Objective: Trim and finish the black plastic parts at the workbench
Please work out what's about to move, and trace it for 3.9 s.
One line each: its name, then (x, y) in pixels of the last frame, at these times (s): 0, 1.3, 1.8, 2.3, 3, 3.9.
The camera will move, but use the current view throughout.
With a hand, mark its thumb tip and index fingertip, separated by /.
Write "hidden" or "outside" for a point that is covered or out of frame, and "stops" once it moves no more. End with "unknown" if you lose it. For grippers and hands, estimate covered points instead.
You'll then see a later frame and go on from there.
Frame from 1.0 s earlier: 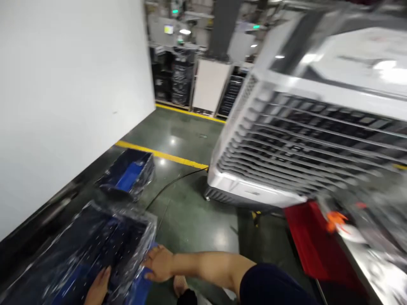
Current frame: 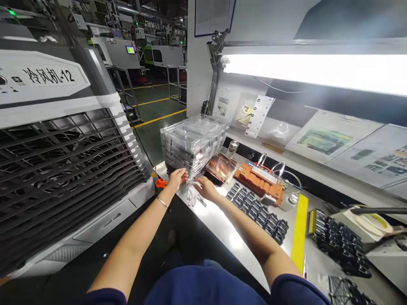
clear plastic tray: (194, 132) (192, 130) (188, 115) (178, 113) (189, 128) (347, 178)
left hand: (187, 169)/(186, 171) (192, 150)/(190, 156) (192, 151)/(191, 156) (192, 150)/(192, 156) (187, 134)/(190, 135) (216, 170)/(220, 166)
right hand: (194, 184)/(192, 182) (188, 142)/(188, 140) (180, 108)/(185, 107) (199, 88)/(196, 94) (186, 144)/(188, 142) (237, 175)/(236, 176)

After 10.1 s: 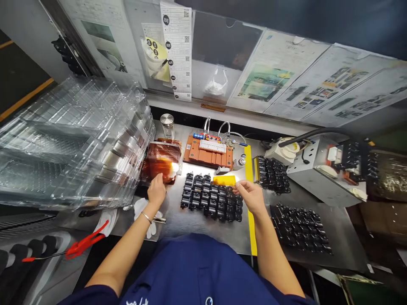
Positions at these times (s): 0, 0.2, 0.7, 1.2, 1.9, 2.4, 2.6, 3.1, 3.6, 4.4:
amber film strip: (224, 180) (230, 181) (228, 168) (216, 147) (216, 147) (215, 151) (209, 151) (204, 147) (206, 148) (205, 151)
left hand: (162, 181)/(162, 172) (166, 168)/(167, 163) (213, 160)/(213, 160) (204, 147)/(201, 149) (203, 146)/(200, 148) (201, 149)/(199, 149) (202, 150)/(200, 151) (204, 150)/(202, 150) (203, 150)/(201, 150) (202, 153)/(200, 154)
right hand: (235, 183)/(235, 187) (232, 184)/(232, 189) (234, 174)/(229, 176) (227, 153)/(227, 155) (227, 153)/(229, 154) (229, 160)/(231, 164) (234, 168)/(233, 172) (242, 145)/(242, 146) (239, 146)/(242, 149) (237, 147)/(234, 147)

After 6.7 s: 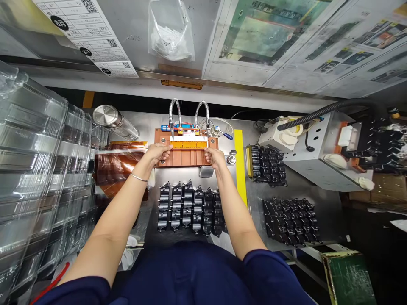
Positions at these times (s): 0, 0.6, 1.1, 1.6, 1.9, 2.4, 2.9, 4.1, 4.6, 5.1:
amber film sheet: (120, 169) (120, 169) (120, 169) (120, 169) (120, 169) (120, 169) (120, 169) (127, 171) (129, 172) (112, 182)
long black plastic part: hidden (228, 211) (188, 161) (192, 147) (191, 147) (187, 179) (71, 214) outside stops
left hand: (173, 147)/(169, 148) (169, 188)/(161, 176) (184, 173)/(185, 165) (180, 155)/(184, 150) (180, 152)/(181, 147) (165, 198)/(164, 187) unknown
right hand: (204, 148)/(206, 150) (223, 216)/(225, 212) (196, 170)/(190, 161) (231, 138)/(228, 137) (229, 132)/(227, 129) (205, 190)/(200, 179) (146, 234)/(146, 217) (140, 179)/(144, 174) (147, 171)/(151, 172) (126, 203)/(131, 195)

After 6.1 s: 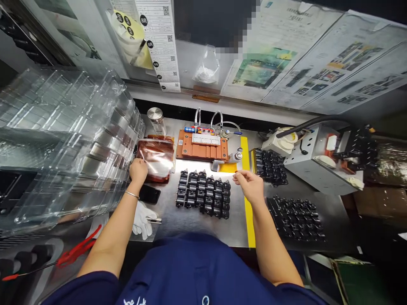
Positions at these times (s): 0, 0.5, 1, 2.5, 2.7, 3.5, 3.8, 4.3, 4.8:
amber film strip: (228, 168) (211, 159) (247, 152) (209, 140) (209, 139) (208, 140) (209, 139) (207, 140) hidden
long black plastic part: (226, 199) (226, 199) (226, 199) (226, 199) (226, 199) (226, 199) (226, 199) (232, 172) (209, 141)
left hand: (143, 161)/(144, 162) (203, 145)/(206, 159) (241, 136)/(243, 138) (196, 142)/(194, 145) (194, 141)/(193, 144) (194, 141)/(192, 142) (193, 142)/(192, 143) (189, 149)/(189, 148) (201, 149)/(202, 146)
right hand: (237, 174)/(235, 175) (227, 153)/(225, 156) (256, 159)/(253, 161) (221, 148)/(222, 148) (221, 147)/(222, 148) (219, 146)/(221, 148) (229, 167)/(231, 170) (231, 181)/(232, 176) (220, 149)/(219, 145)

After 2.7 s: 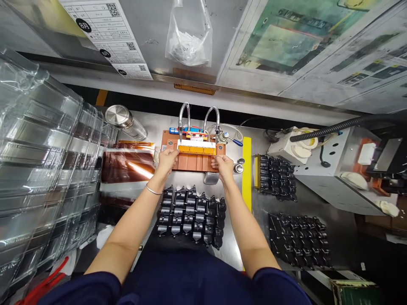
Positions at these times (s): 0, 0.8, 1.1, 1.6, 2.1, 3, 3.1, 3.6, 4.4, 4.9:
amber film sheet: (127, 165) (127, 165) (127, 165) (127, 165) (127, 165) (127, 165) (127, 165) (127, 165) (131, 171) (113, 182)
long black plastic part: (219, 223) (219, 223) (219, 223) (226, 196) (198, 149) (193, 175) (193, 193) (88, 244) outside outside
left hand: (179, 150)/(176, 154) (178, 149)/(175, 152) (178, 150)/(176, 152) (168, 165)/(169, 163) (188, 160)/(190, 154) (179, 182)/(172, 169) (174, 203)/(172, 193) outside (52, 245)/(69, 223) (112, 216)/(121, 208)
right hand: (214, 157)/(215, 158) (212, 154)/(215, 158) (223, 186)/(226, 187) (225, 207)/(227, 198) (213, 160)/(212, 153) (210, 182)/(212, 166) (211, 195)/(207, 182) (162, 264)/(159, 237) (132, 198)/(132, 190) (119, 228)/(123, 213)

